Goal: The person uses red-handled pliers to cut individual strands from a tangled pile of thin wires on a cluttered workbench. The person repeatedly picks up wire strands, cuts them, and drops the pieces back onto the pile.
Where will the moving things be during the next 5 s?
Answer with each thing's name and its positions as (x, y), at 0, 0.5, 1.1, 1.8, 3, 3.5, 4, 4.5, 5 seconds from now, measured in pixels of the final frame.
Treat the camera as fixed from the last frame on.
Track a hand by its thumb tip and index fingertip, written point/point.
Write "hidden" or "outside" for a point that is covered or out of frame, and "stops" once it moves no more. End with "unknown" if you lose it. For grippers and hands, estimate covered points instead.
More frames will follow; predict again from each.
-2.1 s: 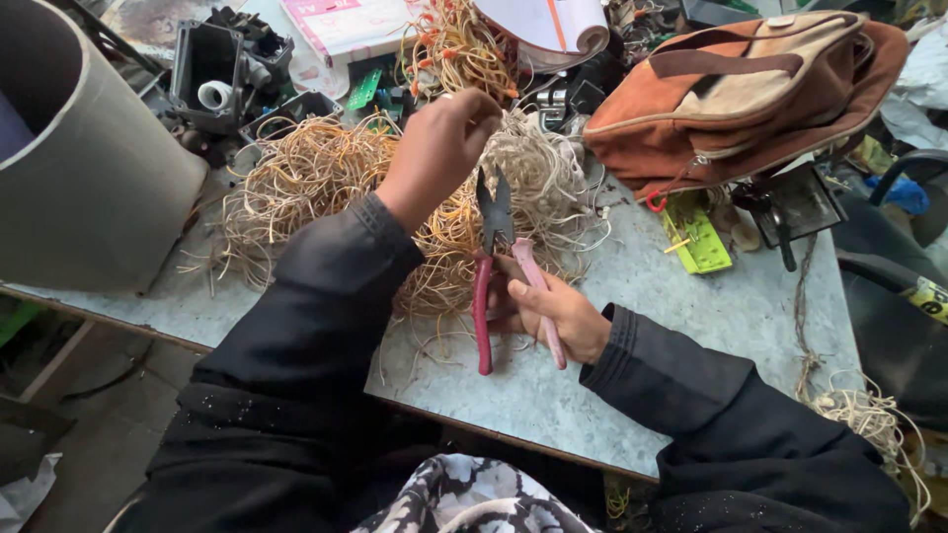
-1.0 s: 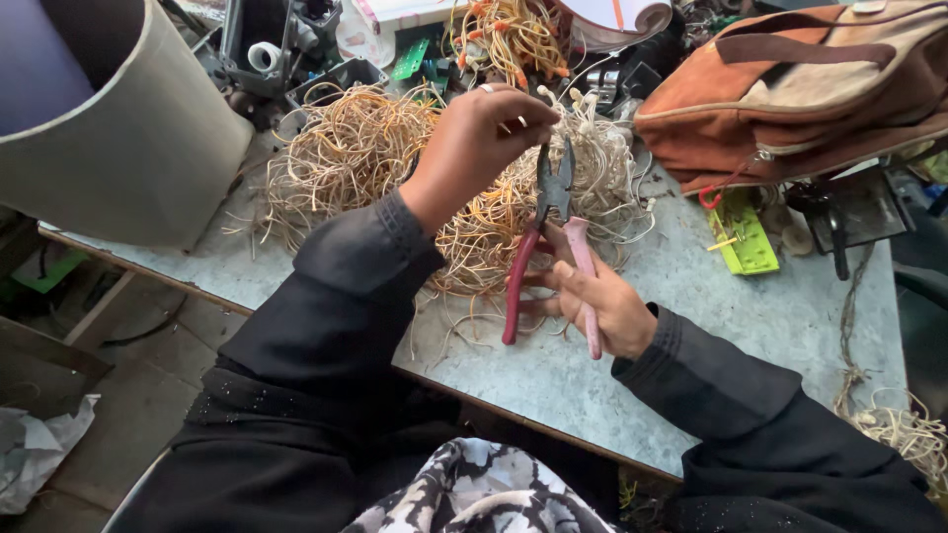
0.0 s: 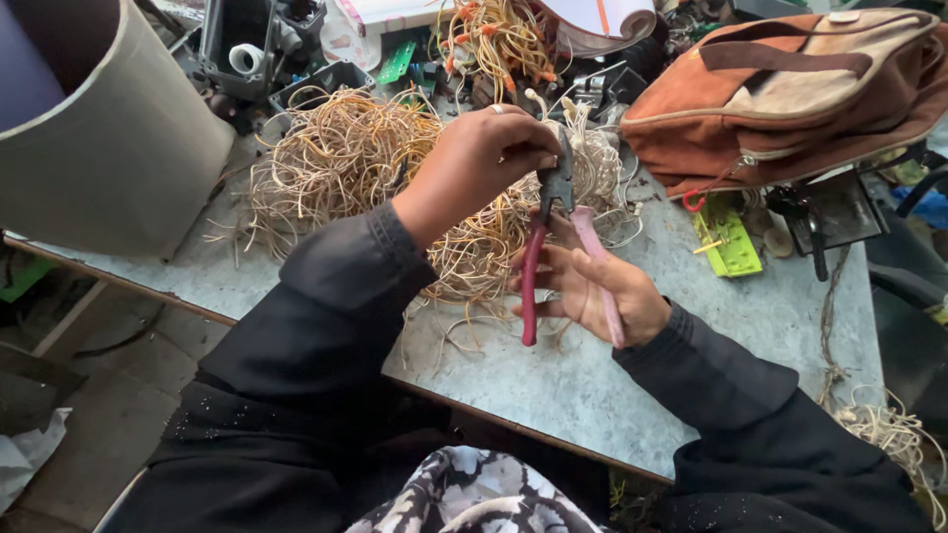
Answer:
red and pink handled pliers: (557, 207) (556, 210) (555, 214) (555, 216) (552, 213) (556, 211) (553, 213) (545, 220) (524, 224)
thin white wire strand: (557, 151) (555, 156) (559, 163) (551, 156) (552, 161) (553, 161) (540, 105) hidden hidden
left hand: (548, 160)/(554, 148) (547, 161)/(553, 150) (550, 165)/(556, 154) (547, 160)/(545, 151) (546, 166)/(549, 157) (548, 162)/(543, 151) (543, 115)/(518, 114) outside (466, 76)/(479, 69)
right hand: (579, 253)/(529, 217) (576, 258)/(528, 220) (559, 277)/(526, 252) (546, 273)/(530, 255) (550, 263)/(533, 219) (561, 256)/(545, 241) (557, 260)/(535, 218) (549, 275)/(530, 233) (545, 283)/(539, 266)

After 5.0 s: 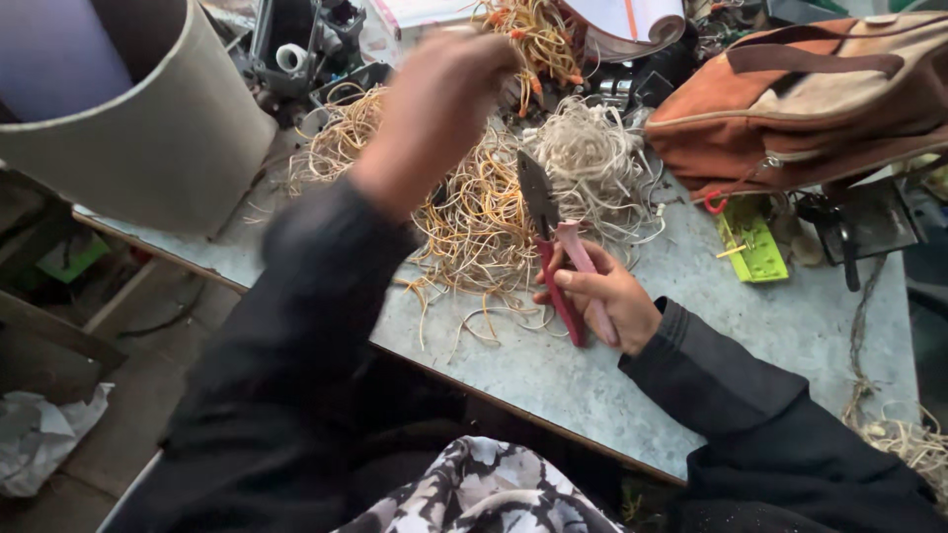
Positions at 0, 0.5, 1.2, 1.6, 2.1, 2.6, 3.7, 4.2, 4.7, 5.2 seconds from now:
red and pink handled pliers: (545, 221) (551, 215) (558, 211) (561, 209) (572, 206) (570, 201) (578, 215) (570, 217) (558, 219) (553, 217)
thin white wire strand: hidden hidden (567, 94) (563, 114) (571, 134) (573, 134) (571, 102) hidden hidden hidden
left hand: (495, 76)/(508, 70) (526, 136)/(524, 135) (552, 108)/(549, 103) (554, 126)/(554, 118) (558, 155)/(563, 140) (560, 160)/(564, 148) (557, 117)/(550, 106) (54, 76)/(78, 59) (521, 88)/(534, 94) (529, 107)/(527, 116)
right hand: (562, 278)/(557, 261) (569, 272)/(557, 259) (575, 267)/(556, 248) (580, 261)/(558, 242) (586, 251)/(566, 232) (587, 248)/(559, 230) (570, 264)/(551, 257) (564, 268)/(539, 251) (563, 263)/(537, 240) (564, 258)/(536, 239)

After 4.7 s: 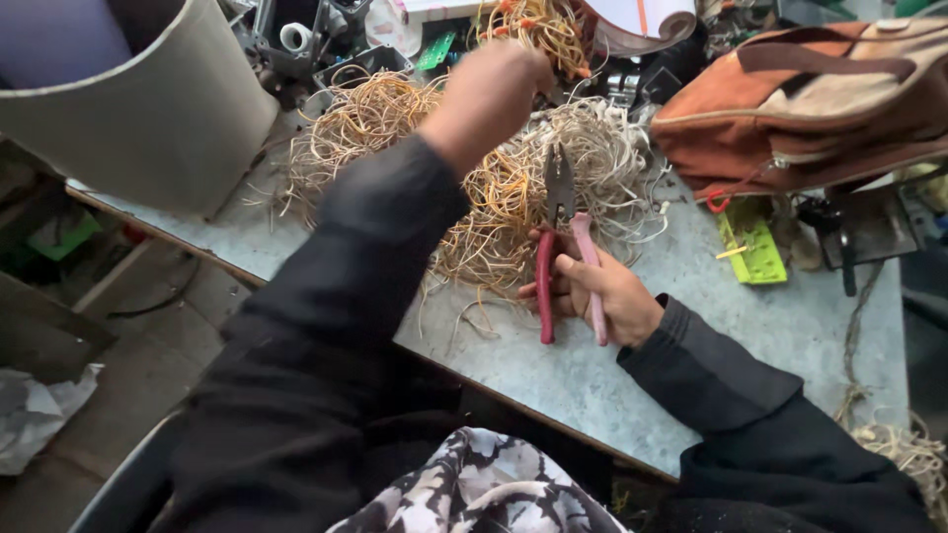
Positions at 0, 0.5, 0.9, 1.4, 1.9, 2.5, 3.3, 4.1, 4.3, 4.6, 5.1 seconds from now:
red and pink handled pliers: (560, 215) (555, 212) (563, 210) (562, 210) (569, 206) (572, 200) (572, 200) (578, 204) (579, 202) (575, 202) (570, 204)
thin white wire strand: hidden (550, 106) (571, 122) (575, 126) (581, 128) (582, 136) (582, 140) (584, 134) (584, 133) (582, 137) (581, 151)
left hand: (530, 79)/(542, 86) (535, 99)/(533, 108) (557, 128)/(555, 117) (566, 133)/(565, 118) (572, 138)/(569, 125) (568, 145)/(576, 131) (568, 152)/(578, 144) (576, 143)/(569, 134) (584, 138)/(567, 126) (580, 140)/(564, 126) (578, 161)/(574, 147)
right hand: (563, 260)/(537, 235) (564, 255)/(536, 235) (567, 254)/(541, 232) (568, 258)/(547, 221) (572, 254)/(553, 225) (574, 249)/(555, 214) (579, 247)/(535, 232) (569, 255)/(556, 253) (569, 254)/(556, 250) (572, 249)/(544, 238) (565, 251)/(546, 226)

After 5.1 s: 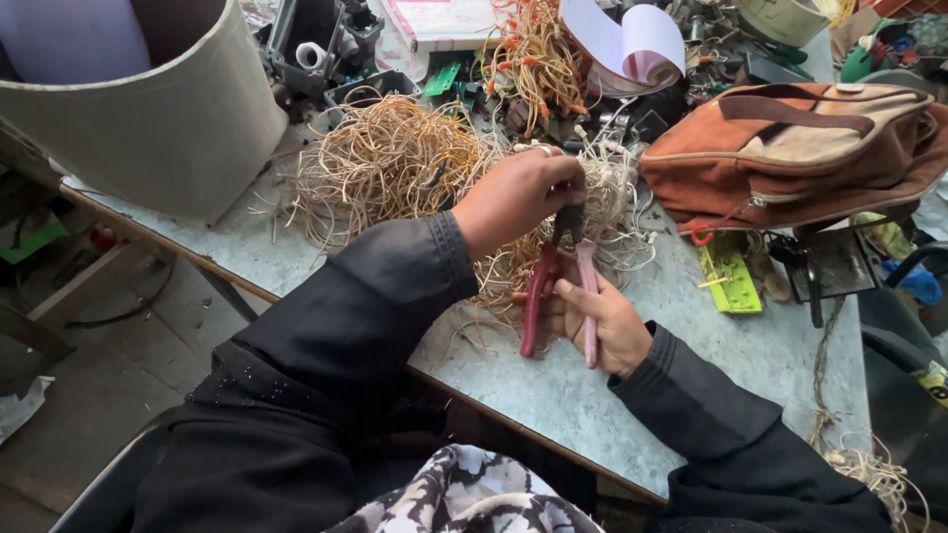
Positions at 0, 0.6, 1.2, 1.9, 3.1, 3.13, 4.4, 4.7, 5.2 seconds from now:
left hand: (579, 199)/(575, 186) (577, 197)/(573, 182) (586, 182)/(571, 176) (565, 184)/(573, 175) (577, 195)/(582, 190) (577, 194)/(582, 189) (248, 26)/(226, 17) (520, 117)/(530, 124) (523, 134)/(517, 135)
right hand: (562, 284)/(543, 257) (576, 277)/(547, 243) (567, 278)/(550, 246) (575, 280)/(555, 248) (576, 277)/(555, 255) (576, 277)/(557, 255) (565, 285)/(569, 276) (561, 288)/(565, 279) (549, 298)/(552, 291)

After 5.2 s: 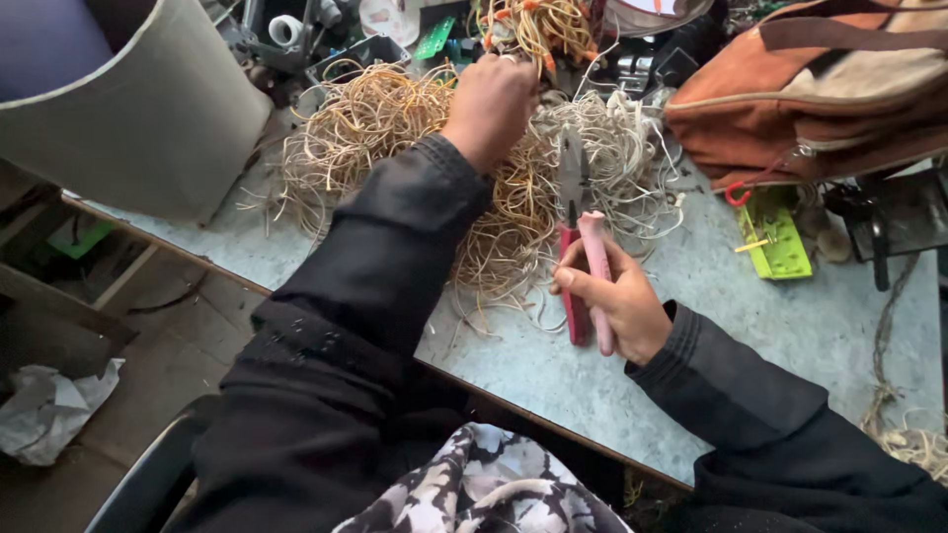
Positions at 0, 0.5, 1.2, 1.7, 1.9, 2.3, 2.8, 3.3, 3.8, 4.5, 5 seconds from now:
red and pink handled pliers: (576, 210) (583, 211) (601, 202) (601, 203) (602, 211) (608, 210) (598, 211) (591, 209) (595, 194) stops
thin white wire strand: hidden (590, 93) (604, 129) (606, 128) (611, 137) (612, 125) hidden hidden hidden hidden hidden
left hand: (530, 91)/(524, 92) (574, 93)/(579, 74) (587, 150)/(593, 139) (592, 153)/(599, 142) (598, 160)/(607, 147) (603, 149)/(605, 132) (121, 73)/(123, 52) (481, 79)/(499, 55) (535, 126)/(549, 113) (541, 119)/(552, 107) (587, 60)/(613, 30)
right hand: (561, 273)/(566, 265) (582, 271)/(572, 256) (606, 256)/(584, 219) (602, 256)/(585, 226) (601, 252)/(565, 241) (600, 250)/(580, 253) (599, 276)/(585, 229) (595, 289)/(590, 251) (605, 266)/(596, 245) stops

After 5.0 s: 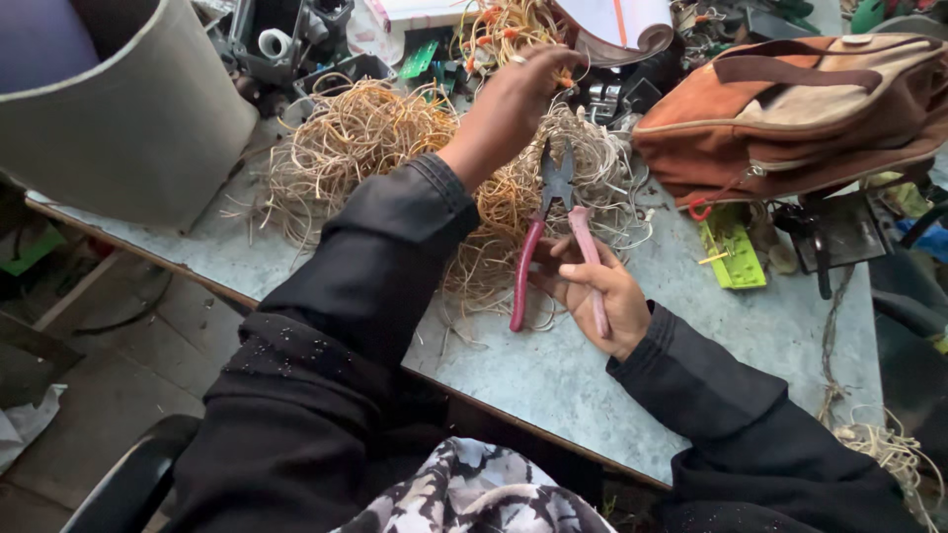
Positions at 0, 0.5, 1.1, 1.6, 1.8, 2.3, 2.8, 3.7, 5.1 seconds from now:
red and pink handled pliers: (557, 201) (552, 204) (554, 200) (562, 199) (567, 198) (571, 197) (571, 198) (593, 222) (577, 225)
thin white wire strand: (579, 67) (568, 114) (558, 104) (568, 116) (574, 134) (570, 150) (568, 154) (510, 89) hidden
left hand: (552, 80)/(575, 54) (564, 122)/(578, 112) (550, 89)/(553, 88) (565, 119)/(564, 111) (562, 139)/(572, 135) (559, 151)/(571, 147) (565, 160)/(572, 152) (515, 99)/(512, 78) (514, 142)/(509, 129)
right hand: (568, 269)/(560, 252) (568, 272)/(560, 255) (575, 277)/(559, 247) (582, 272)/(570, 242) (583, 271)/(571, 237) (586, 270)/(562, 210) (578, 256)/(569, 201) (578, 261)/(557, 258) (567, 257)/(537, 248)

